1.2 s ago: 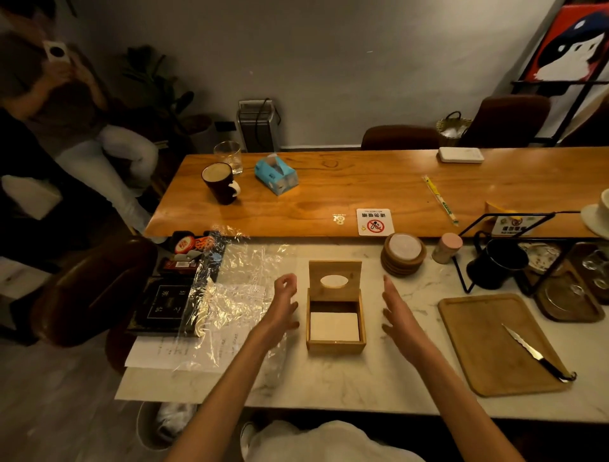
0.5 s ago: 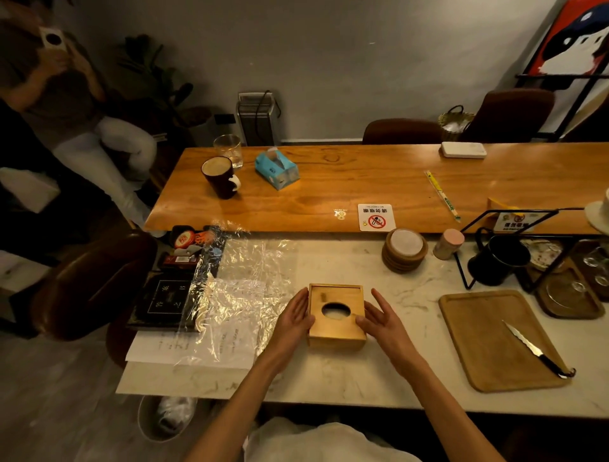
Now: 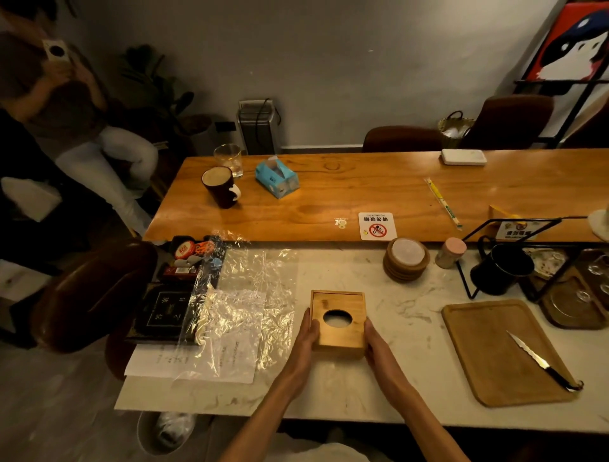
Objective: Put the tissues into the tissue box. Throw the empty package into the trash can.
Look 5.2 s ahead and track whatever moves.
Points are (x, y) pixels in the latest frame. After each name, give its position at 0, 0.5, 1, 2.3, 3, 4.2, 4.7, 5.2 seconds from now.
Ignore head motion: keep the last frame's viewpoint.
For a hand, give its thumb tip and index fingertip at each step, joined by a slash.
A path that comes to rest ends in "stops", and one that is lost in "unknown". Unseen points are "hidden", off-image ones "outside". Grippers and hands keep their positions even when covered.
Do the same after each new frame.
wooden tissue box: (338, 323) (340, 297) (339, 259) (333, 270) stops
clear plastic tissue package: (242, 309) (242, 309) (242, 309) (195, 335) (113, 264) outside outside (27, 245)
left hand: (323, 318)/(315, 307) (325, 298)/(314, 284) (325, 265)/(315, 250) (146, 321)/(158, 320) outside outside outside unknown
right hand: (365, 318)/(357, 310) (363, 288)/(359, 286) (353, 268)/(360, 255) (238, 343)/(274, 319) (169, 249)/(176, 200) unknown

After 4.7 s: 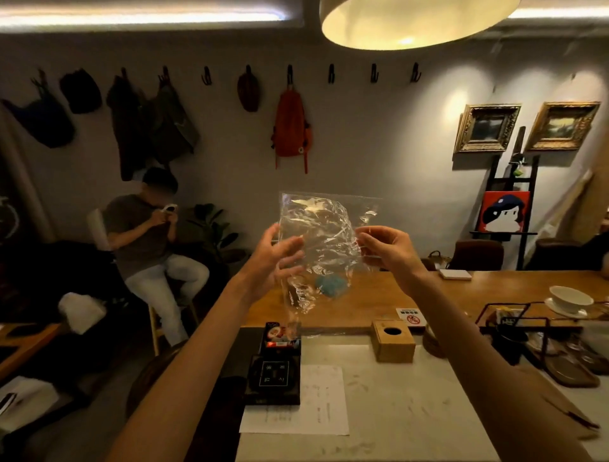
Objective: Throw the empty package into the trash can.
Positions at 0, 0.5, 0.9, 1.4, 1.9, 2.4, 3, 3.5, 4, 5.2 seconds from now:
clear plastic tissue package: (321, 250) (317, 275) (294, 290) (275, 316) (301, 343) (310, 325) (339, 330) (388, 334) (356, 356) outside
left hand: (304, 241)/(286, 226) (328, 180)/(331, 183) (325, 227)/(327, 233) (200, 292)/(195, 301) (258, 320)/(305, 324) (280, 322)/(284, 322) (265, 327)/(279, 315) (353, 318)/(351, 295) (341, 367)/(330, 338) outside
right hand: (362, 237)/(357, 234) (354, 258)/(351, 248) (327, 267)/(323, 260) (297, 278)/(290, 276) (332, 314)/(327, 309) (344, 311)/(348, 304) (368, 312)/(356, 307) (428, 309)/(409, 306) (391, 345)/(365, 298) outside

